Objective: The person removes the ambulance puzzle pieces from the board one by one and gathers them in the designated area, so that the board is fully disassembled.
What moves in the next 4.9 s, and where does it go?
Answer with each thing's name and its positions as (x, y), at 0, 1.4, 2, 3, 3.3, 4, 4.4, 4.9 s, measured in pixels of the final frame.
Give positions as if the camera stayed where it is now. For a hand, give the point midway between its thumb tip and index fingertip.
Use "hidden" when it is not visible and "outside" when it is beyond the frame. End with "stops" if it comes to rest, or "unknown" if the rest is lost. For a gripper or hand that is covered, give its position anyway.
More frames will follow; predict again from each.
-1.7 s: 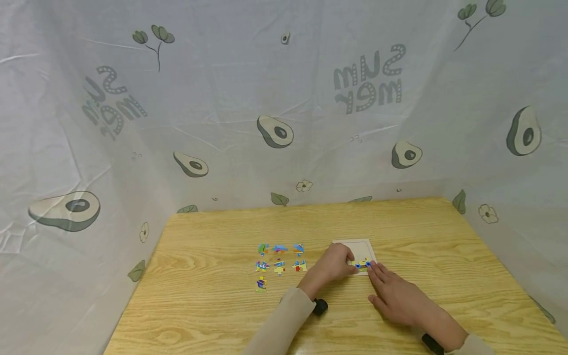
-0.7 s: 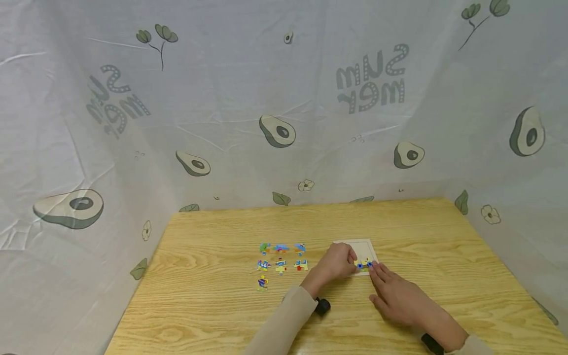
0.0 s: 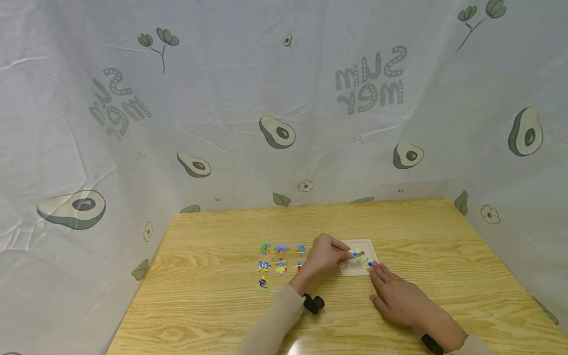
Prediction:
yellow and blue puzzle piece with dark tabs: (356, 255) (296, 268) (284, 284) stops
left hand: (356, 253) (297, 265) (285, 280) (286, 282) (285, 281) (285, 283) (285, 282) (295, 260)

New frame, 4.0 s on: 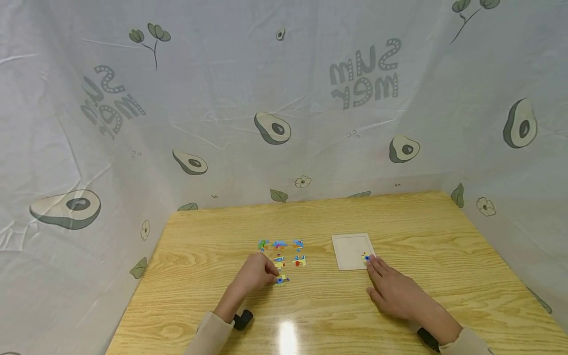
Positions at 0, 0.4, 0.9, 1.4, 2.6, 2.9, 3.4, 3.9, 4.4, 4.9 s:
left hand: (283, 279) (283, 278) (292, 256) (325, 242) (371, 257) stops

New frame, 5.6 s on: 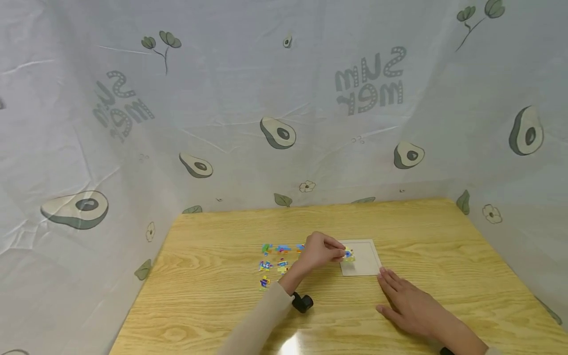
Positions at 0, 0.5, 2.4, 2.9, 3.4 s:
yellow corner puzzle piece with blue spot: (349, 255) (319, 261) (306, 281) (306, 283) hidden
left hand: (351, 252) (321, 258) (310, 280) (311, 283) unknown

